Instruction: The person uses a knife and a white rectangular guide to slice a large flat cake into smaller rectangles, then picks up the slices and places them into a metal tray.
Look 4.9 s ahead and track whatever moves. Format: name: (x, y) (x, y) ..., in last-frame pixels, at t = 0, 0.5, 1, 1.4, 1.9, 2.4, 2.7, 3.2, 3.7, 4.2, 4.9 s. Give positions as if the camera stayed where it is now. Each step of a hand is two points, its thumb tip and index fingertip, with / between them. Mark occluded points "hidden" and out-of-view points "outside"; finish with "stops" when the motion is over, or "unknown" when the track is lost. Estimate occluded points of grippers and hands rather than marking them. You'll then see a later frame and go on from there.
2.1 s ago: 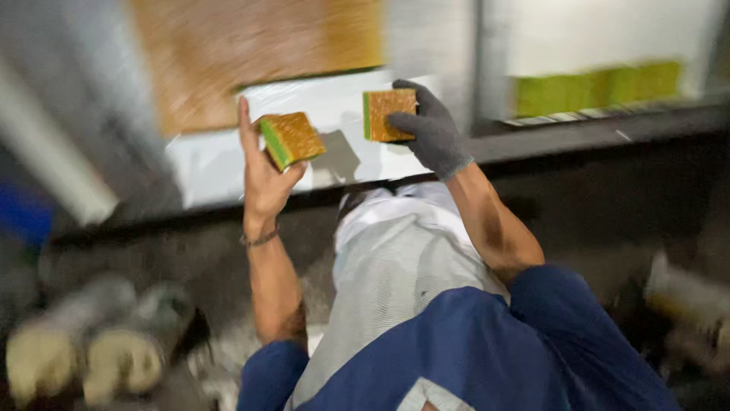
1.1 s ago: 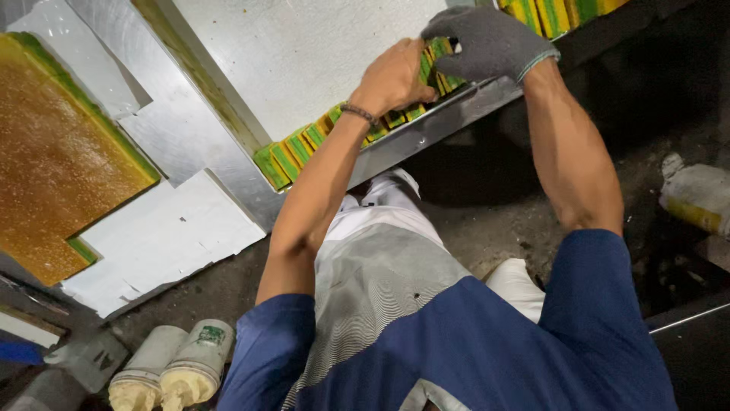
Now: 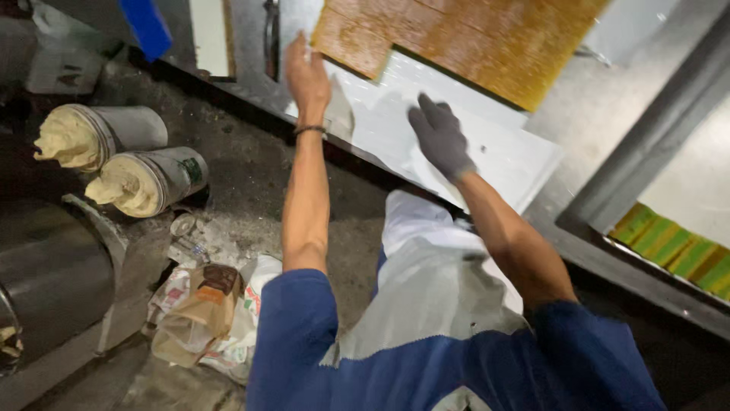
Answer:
layered cake slice: (333, 40) (336, 34) (467, 71) (673, 168) (618, 168) (711, 270) stops
layered cake slice: (367, 56) (371, 53) (592, 162) (680, 185) (634, 175) (718, 286) stops
layered cake slice: hidden hidden hidden (575, 108) (575, 108) (575, 108) (575, 108) (517, 111) (504, 123) outside (700, 247)
layered cake slice: hidden hidden hidden (497, 77) (497, 77) (497, 77) (497, 77) (497, 77) (560, 113) outside (718, 253)
left hand: (315, 52)/(301, 32) (341, 48)/(317, 30) (429, 69)/(430, 25) (622, 171)/(647, 136) (585, 158)/(609, 137) (622, 171)/(662, 140) (500, 118)/(510, 96) (466, 87)/(488, 75) (450, 131)/(451, 64) (650, 265)/(713, 229) (638, 237)/(661, 204)
right hand: (411, 112)/(423, 95) (365, 62)/(386, 60) (585, 176)/(602, 147) (650, 184)/(698, 165) (615, 173)/(623, 144) (682, 181)/(716, 154) (548, 126)/(561, 113) (538, 117)/(559, 105) (535, 105)/(562, 112) outside (678, 238)/(688, 212)

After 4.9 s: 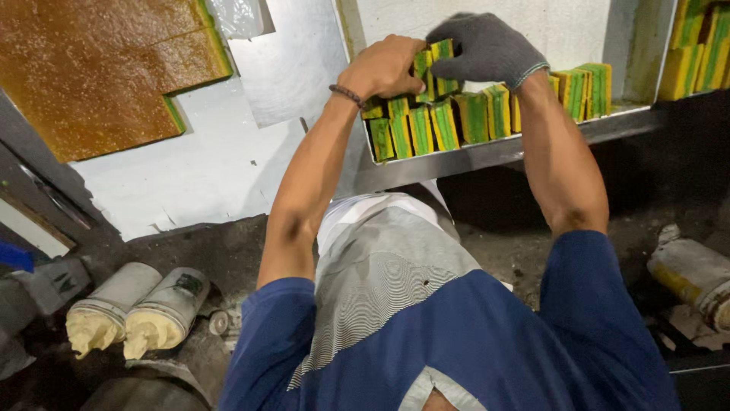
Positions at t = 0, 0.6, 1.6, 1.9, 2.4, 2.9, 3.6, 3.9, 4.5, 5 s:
layered cake slice: (423, 75) (429, 131) (429, 131) (429, 131) (429, 131) (429, 131) (429, 131) (429, 131) (429, 131) hidden
layered cake slice: (445, 66) hidden (451, 134) (451, 134) (451, 134) (451, 134) (451, 134) (451, 134) hidden hidden
layered cake slice: (157, 118) (157, 118) (240, 135) (305, 141) (589, 168) (616, 121) (392, 156) (264, 199) (262, 175) (262, 175)
large knife with dark handle: (32, 180) (32, 180) (32, 180) (32, 180) (32, 180) (32, 180) (32, 180) (32, 180) (150, 198) (228, 210)
left hand: (422, 94)/(421, 49) (379, 87)/(364, 36) (240, 128)/(254, 105) (281, 122)/(311, 110) (344, 141)/(381, 116) (325, 150)/(339, 121) (361, 193)/(359, 157) (246, 224)/(224, 217) (144, 225)/(125, 230) (289, 251)/(266, 230)
right hand: (436, 72)/(435, 40) (426, 53)/(434, 11) (266, 118)/(266, 95) (320, 182)/(319, 144) (576, 182)/(624, 158) (615, 143)/(651, 115) (393, 212)/(379, 214) (310, 225)/(295, 209) (294, 225)/(281, 208) (267, 231)/(270, 203)

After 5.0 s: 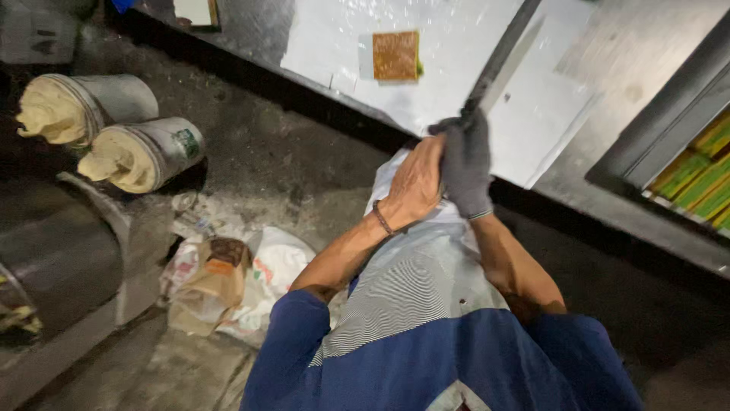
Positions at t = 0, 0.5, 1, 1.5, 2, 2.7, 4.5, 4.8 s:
layered cake slice: (396, 56) (419, 7) (429, 9) (414, 15) (389, 31) (488, 59) outside hidden
large knife with dark handle: (493, 69) (461, 72) (468, 60) (645, 43) (650, 81) stops
small green cake trimming: hidden hidden (455, 19) (455, 19) (432, 37) (517, 10) stops
left hand: (446, 162)/(442, 124) (426, 38)/(425, 4) (425, 34)/(430, 12) (416, 50)/outside (366, 85)/(353, 37) (463, 88)/(494, 14) (528, 113)/(512, 69) (434, 25)/outside
right hand: (454, 125)/(468, 97) (450, 147)/(463, 116) (455, 141)/(468, 110) (597, 90)/(627, 66) (420, 44)/(433, 35) (496, 78)/(517, 53) outside (510, 29)/(515, 9)

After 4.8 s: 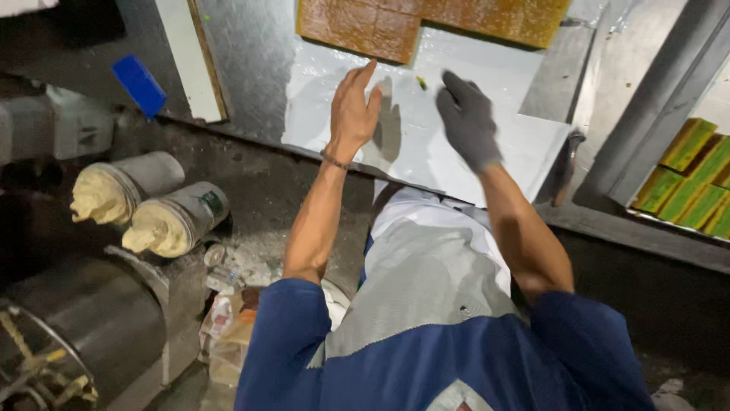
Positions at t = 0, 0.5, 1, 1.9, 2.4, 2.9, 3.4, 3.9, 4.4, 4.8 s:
layered cake slice: (396, 42) (396, 29) (368, 76) (378, 119) (381, 115) (380, 109) (380, 109) (380, 109) (380, 109) (397, 109)
large knife with dark handle: (579, 126) (579, 126) (579, 126) (613, 118) (516, 77) (495, 30) (511, 67) (504, 77) stops
small yellow cake fragment: hidden hidden (431, 40) (431, 40) (431, 40) (431, 40) (431, 40) (431, 40) (450, 44) (439, 78)
left hand: (380, 91)/(373, 63) (380, 62)/(386, 32) (376, 98)/(360, 70) (403, 137)/(370, 94) (411, 132)/(366, 98) (390, 166)/(342, 148) (394, 163)/(348, 142) (395, 161)/(353, 137) (391, 161)/(349, 137) (416, 136)/(376, 109)
right hand: (442, 92)/(447, 74) (391, 47)/(420, 44) (428, 89)/(450, 62) (616, 163)/(635, 149) (571, 97)/(568, 80) (551, 36)/(552, 31) (580, 75)/(577, 61) (476, 58)/(464, 46) (465, 44)/(462, 41) (455, 73)/(447, 77)

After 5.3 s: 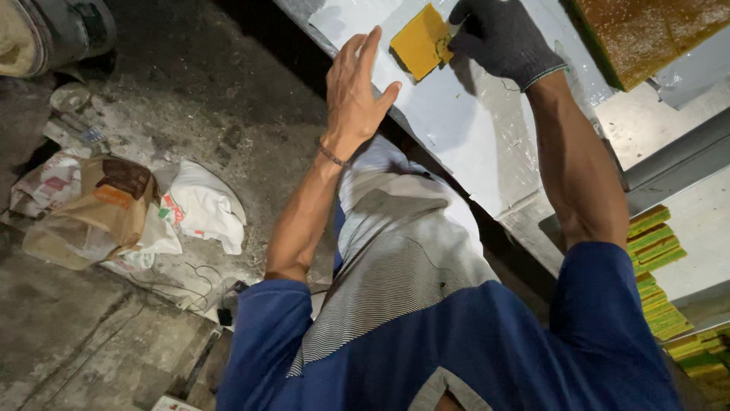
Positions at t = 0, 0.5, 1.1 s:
small yellow cake fragment: (444, 49) (433, 30) (421, 31)
left hand: (399, 87)/(374, 29) (407, 61)/outside (408, 52)/outside
right hand: (454, 43)/(459, 21) (450, 40)/(461, 23) (438, 42)/(454, 26)

